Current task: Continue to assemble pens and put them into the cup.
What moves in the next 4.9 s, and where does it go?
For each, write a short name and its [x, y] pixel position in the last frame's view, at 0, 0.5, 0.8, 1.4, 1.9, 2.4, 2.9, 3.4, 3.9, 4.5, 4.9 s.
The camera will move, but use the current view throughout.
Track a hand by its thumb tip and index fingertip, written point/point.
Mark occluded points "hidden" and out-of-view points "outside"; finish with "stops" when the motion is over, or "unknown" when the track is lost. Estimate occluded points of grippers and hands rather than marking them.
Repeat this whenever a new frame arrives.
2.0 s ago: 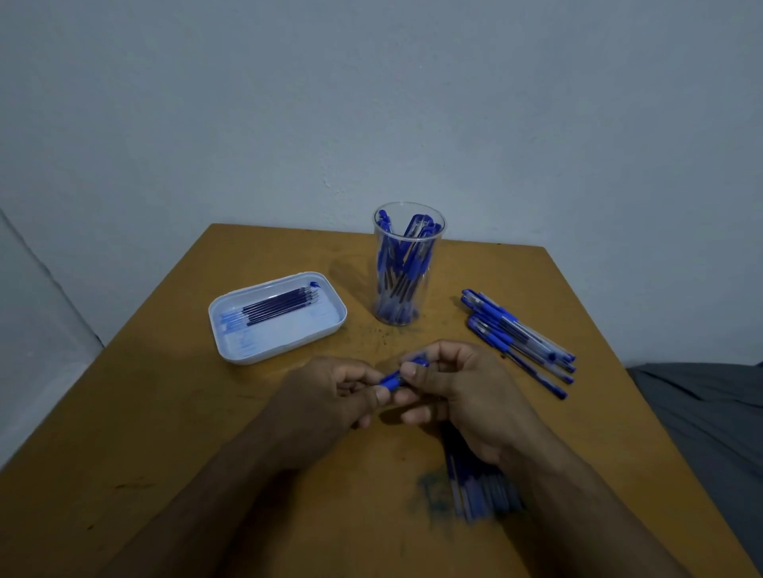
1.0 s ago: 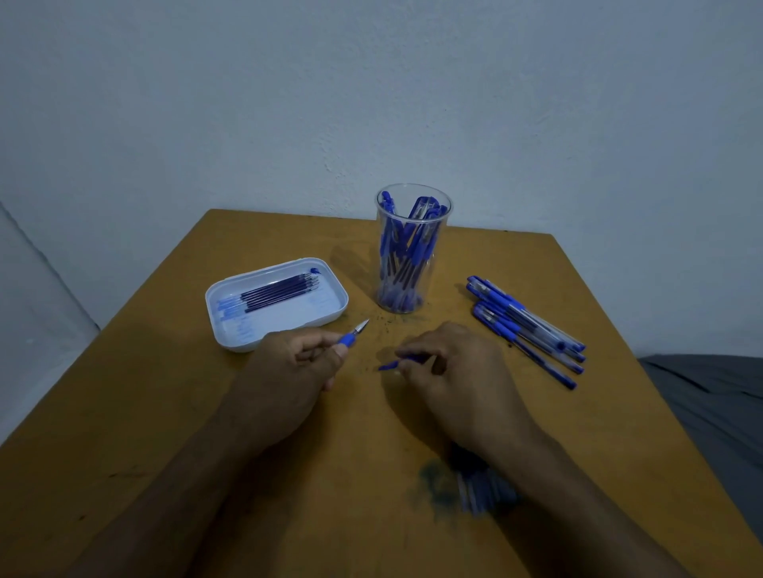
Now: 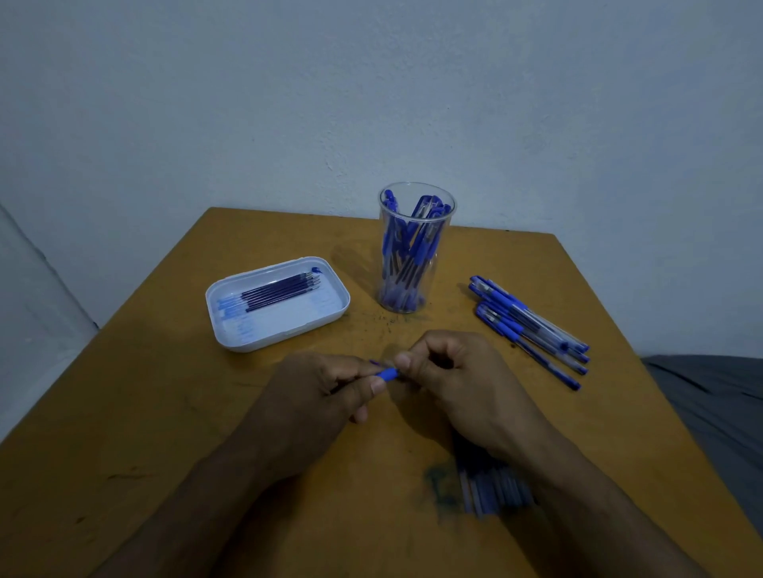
clear pen with blue grip: [372, 380] [371, 378] [371, 377] [371, 376] [350, 344] [360, 356] [367, 366] [369, 369] [373, 370] stops
metal pen tip cone: [402, 371] [403, 364] [400, 364] [401, 363] [400, 372] [399, 382] [398, 390] stops
blue ink refill: hidden hidden hidden hidden [375, 318] [390, 329] [409, 336] [469, 312] [519, 395] [523, 432] [521, 436]
left hand: [382, 378]/[399, 373] [379, 372]/[396, 377] [381, 371]/[396, 383] [380, 370]/[393, 379] [349, 335]/[365, 350] [358, 349]/[374, 357] [374, 361]/[388, 367] [375, 361]/[388, 372] [379, 363]/[391, 374] [380, 365]/[392, 378] [382, 364]/[391, 381]
right hand: [400, 349]/[403, 376] [406, 359]/[402, 361] [405, 349]/[409, 370] [403, 354]/[404, 359] [395, 371]/[396, 367] [388, 384]/[394, 372] [427, 320]/[414, 326] [477, 307]/[468, 290] [510, 366]/[506, 358] [522, 399]/[508, 401] [517, 400]/[507, 394]

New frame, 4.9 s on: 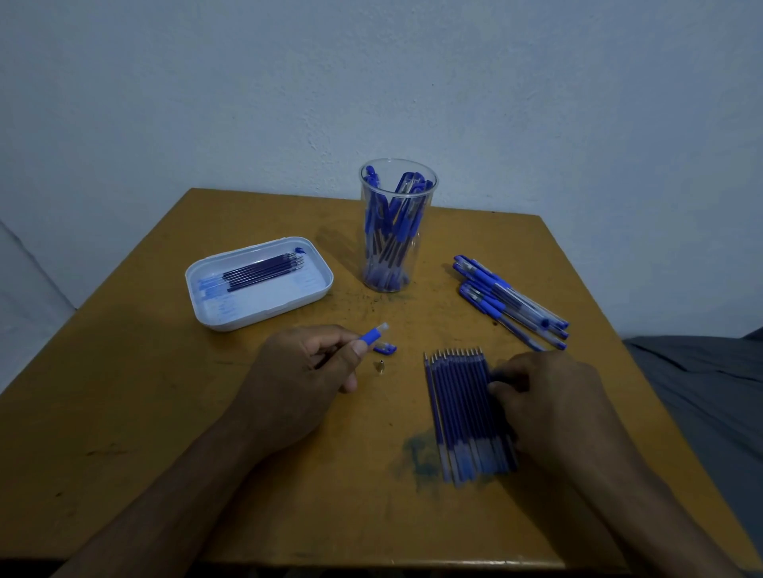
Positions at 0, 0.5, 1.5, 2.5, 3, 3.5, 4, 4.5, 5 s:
clear pen with blue grip: [355, 347] [351, 341] [111, 247] [194, 256] [300, 304] [346, 334] [353, 338] [353, 342] [341, 324]
blue ink refill: hidden hidden hidden [253, 261] [393, 262] [440, 267] [448, 280] [415, 298] [368, 293]
left hand: [362, 339]/[372, 355] [354, 334]/[367, 343] [103, 241]/[129, 252] [189, 253]/[209, 266] [303, 301]/[314, 311] [353, 330]/[365, 342] [360, 334]/[373, 341] [363, 334]/[375, 343] [343, 321]/[357, 325]
right hand: [497, 374]/[488, 369] [487, 366]/[489, 358] [246, 326]/[238, 311] [254, 269]/[246, 253] [365, 292]/[356, 292] [408, 283]/[400, 284] [416, 296]/[406, 296] [401, 301]/[397, 314] [379, 366]/[367, 356]

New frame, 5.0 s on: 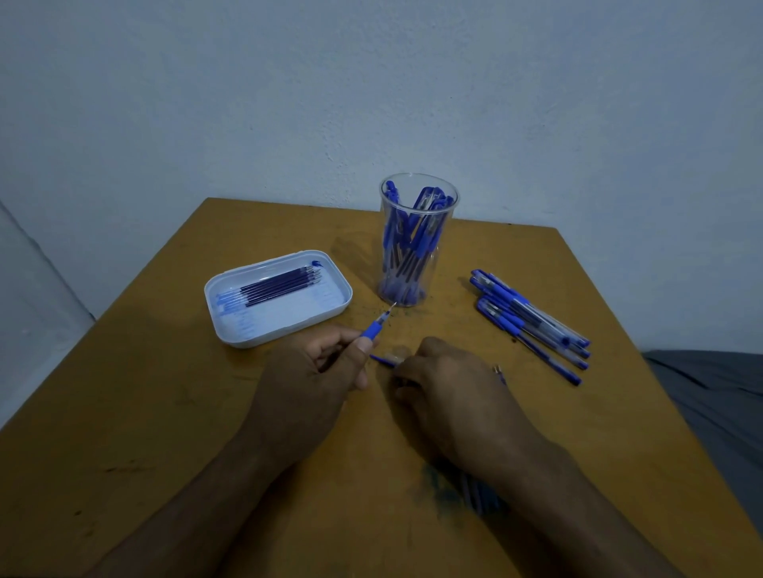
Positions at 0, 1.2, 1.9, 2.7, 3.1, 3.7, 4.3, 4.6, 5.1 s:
clear pen with blue grip: [361, 342] [378, 369] [379, 367] [348, 334] [367, 350] [377, 356] [374, 353] [405, 330] [477, 164]
blue pen cap: [387, 361] [387, 361] [387, 361] [393, 364] [441, 312] [425, 331] [416, 331] [449, 302] [527, 106]
metal pen tip cone: [399, 383] [418, 346] [415, 350] [374, 302] [408, 322] hidden hidden hidden hidden
left hand: [363, 339]/[377, 343] [388, 369]/[400, 362] [392, 372]/[402, 355] [353, 336]/[361, 325] [375, 355]/[387, 326] [384, 366]/[393, 329] [382, 360]/[392, 328] [356, 353]/[369, 309] [390, 365]/[388, 330]
right hand: [398, 385]/[385, 373] [415, 346]/[411, 340] [416, 341]/[410, 341] [395, 366]/[392, 349] [448, 307]/[454, 287] [433, 331]/[436, 320] [406, 341]/[426, 316] [438, 307]/[456, 284] [528, 113]/[558, 48]

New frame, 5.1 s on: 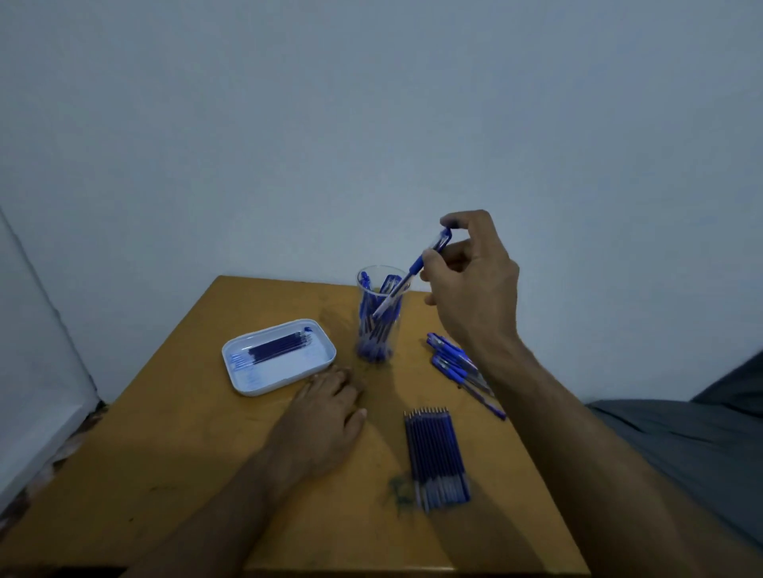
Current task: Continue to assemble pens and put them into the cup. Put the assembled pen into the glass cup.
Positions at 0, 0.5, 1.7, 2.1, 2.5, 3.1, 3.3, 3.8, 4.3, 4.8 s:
clear pen with blue grip: [409, 277] [395, 263] hidden hidden hidden hidden hidden hidden hidden hidden
blue pen cap: [439, 242] [407, 232] hidden hidden hidden hidden hidden hidden hidden hidden
clear pen with blue grip: hidden hidden hidden hidden [433, 365] [364, 410] [360, 410] [363, 411] [355, 399] [338, 389]
blue pen cap: hidden hidden hidden hidden [416, 350] [390, 388] [392, 384] [391, 393] [398, 374] [374, 404]
metal pen tip cone: hidden hidden hidden hidden hidden hidden hidden hidden [379, 386] [358, 370]
left hand: [364, 405]/[364, 380] [364, 406]/[362, 376] [365, 404]/[363, 374] [366, 404]/[364, 373] [360, 399]/[361, 378] [372, 407]/[371, 403] [362, 412]/[370, 407] [370, 407]/[374, 422] [360, 394]/[376, 395] [344, 385]/[351, 386]
right hand: [434, 251]/[444, 224] [407, 240]/[407, 219] [458, 374]/[457, 366] [465, 378]/[463, 378] [433, 372]/[434, 370] [362, 419]/[356, 418] [382, 392]/[379, 392] [381, 400]/[381, 396] [394, 377]/[393, 376] [376, 401]/[373, 401]

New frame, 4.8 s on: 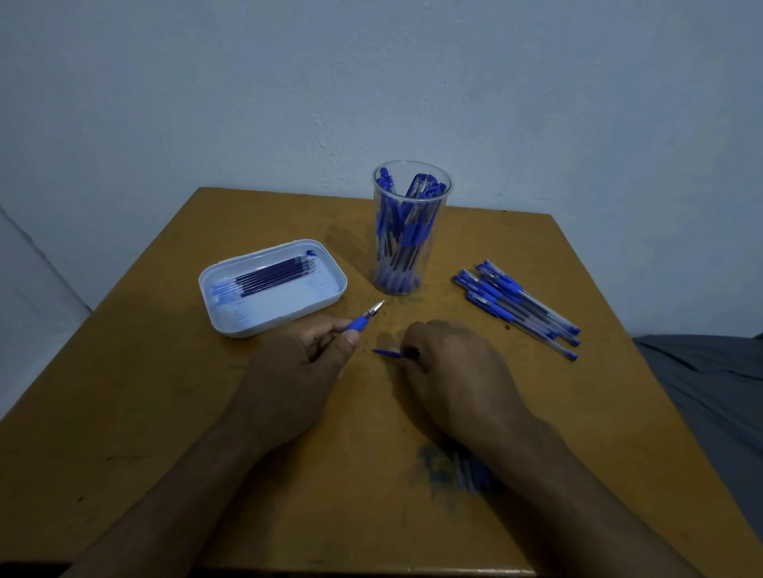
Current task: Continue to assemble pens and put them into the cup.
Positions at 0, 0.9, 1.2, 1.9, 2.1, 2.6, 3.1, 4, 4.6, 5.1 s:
clear pen with blue grip: [348, 334] [371, 361] [366, 356] [366, 355] [368, 356] [361, 349] [359, 344] [362, 353] stops
metal pen tip cone: [377, 307] [405, 350] [404, 337] [404, 335] [403, 338] [420, 315] [411, 338] [396, 375] stops
blue ink refill: hidden hidden hidden hidden hidden [398, 324] [392, 318] [417, 315] [502, 366] [524, 416]
left hand: [356, 329]/[367, 330] [382, 359]/[395, 353] [376, 353]/[388, 354] [377, 353]/[391, 352] [379, 356]/[396, 351] [373, 345]/[385, 346] [368, 343]/[372, 343] [371, 353]/[383, 342] stops
right hand: [401, 348]/[397, 347] [399, 331]/[407, 357] [388, 356]/[388, 323] [402, 342]/[395, 335] [402, 328]/[408, 346] [424, 313]/[424, 318] [386, 367]/[390, 359] [412, 323]/[405, 311] [495, 325]/[493, 324] [512, 375]/[499, 369]

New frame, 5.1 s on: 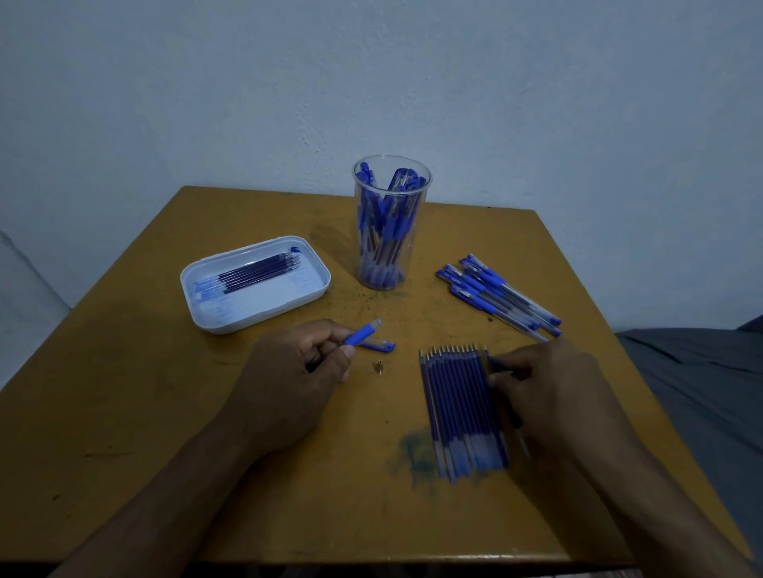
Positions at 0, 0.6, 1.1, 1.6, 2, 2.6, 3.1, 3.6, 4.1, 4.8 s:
clear pen with blue grip: [345, 347] [345, 348] [328, 328] [145, 271] [109, 266] [168, 268] [294, 311] [341, 345] stops
blue ink refill: hidden hidden hidden hidden hidden [246, 270] [362, 273] [433, 276] [437, 284] [377, 308]
left hand: [349, 345]/[363, 335] [351, 345]/[364, 335] [332, 329]/[343, 322] [144, 265]/[157, 263] [109, 261]/[122, 262] [170, 266]/[181, 258] [301, 309]/[312, 300] [350, 346]/[367, 332] [348, 348]/[365, 334] [346, 339]/[360, 331]
right hand: [493, 366]/[481, 360] [490, 365]/[480, 350] [426, 353]/[433, 332] [252, 280]/[248, 268] [249, 280]/[241, 276] [260, 265]/[245, 269] [347, 294]/[340, 297] [422, 278]/[409, 287] [430, 281]/[416, 290] [385, 333]/[380, 334]

